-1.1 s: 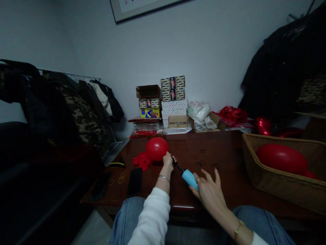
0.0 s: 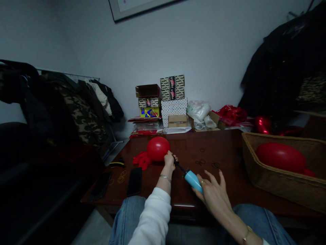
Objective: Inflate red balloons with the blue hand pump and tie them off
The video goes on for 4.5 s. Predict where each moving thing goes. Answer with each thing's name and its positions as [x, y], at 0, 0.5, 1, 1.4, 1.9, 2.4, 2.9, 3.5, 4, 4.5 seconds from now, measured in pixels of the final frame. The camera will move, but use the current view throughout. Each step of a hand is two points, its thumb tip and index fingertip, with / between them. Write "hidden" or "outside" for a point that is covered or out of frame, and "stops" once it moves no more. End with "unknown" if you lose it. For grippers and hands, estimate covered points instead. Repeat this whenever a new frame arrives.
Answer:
blue hand pump: [190, 178] [186, 174] [191, 178] [179, 166] [192, 182] [181, 166] [191, 179] [184, 169] [195, 182] [187, 171]
right hand: [196, 185]/[196, 177] [190, 182]/[192, 173] [198, 186]/[199, 176] [182, 171]/[185, 164] [198, 191]/[199, 181] [185, 173]/[188, 166] [197, 189]/[199, 180] [188, 174]/[191, 168] [202, 192]/[203, 183] [191, 177]/[194, 170]

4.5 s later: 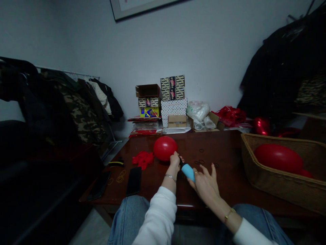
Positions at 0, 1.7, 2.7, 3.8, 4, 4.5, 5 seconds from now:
red balloon: [165, 148] [158, 150] [158, 148] [159, 148] [157, 150] [162, 150] [157, 149]
blue hand pump: [187, 171] [196, 186] [192, 183] [193, 183] [194, 185] [183, 171] [195, 185]
left hand: [175, 152]/[177, 154] [169, 150]/[171, 153] [169, 151]/[171, 153] [169, 151]/[171, 154] [169, 151]/[171, 154] [173, 152]/[175, 155] [168, 151]/[171, 153]
right hand: [191, 177]/[194, 171] [204, 197]/[204, 188] [199, 192]/[200, 185] [200, 193]/[200, 185] [202, 195]/[203, 187] [187, 176]/[190, 171] [203, 196]/[203, 188]

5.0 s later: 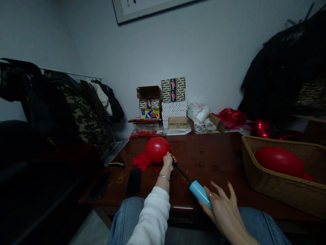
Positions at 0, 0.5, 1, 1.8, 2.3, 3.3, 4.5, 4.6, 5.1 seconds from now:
blue hand pump: [195, 187] [185, 175] [193, 184] [185, 175] [197, 186] [192, 179] [193, 183] [194, 185] [186, 176]
right hand: [203, 198]/[203, 190] [188, 180]/[191, 174] [199, 193]/[201, 186] [188, 180]/[190, 174] [205, 197]/[205, 188] [198, 187]/[198, 179] [198, 192]/[200, 184] [202, 196]/[202, 187] [190, 180]/[192, 175]

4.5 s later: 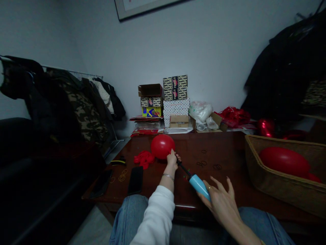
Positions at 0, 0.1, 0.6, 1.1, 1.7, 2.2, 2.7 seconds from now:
blue hand pump: [195, 182] [197, 184] [189, 174] [190, 177] [194, 179] [187, 173] [199, 187]
right hand: [201, 191]/[203, 183] [204, 196]/[205, 186] [192, 179]/[195, 174] [195, 185]/[197, 178] [199, 187]/[200, 180] [191, 179]/[193, 174] [208, 198]/[208, 189]

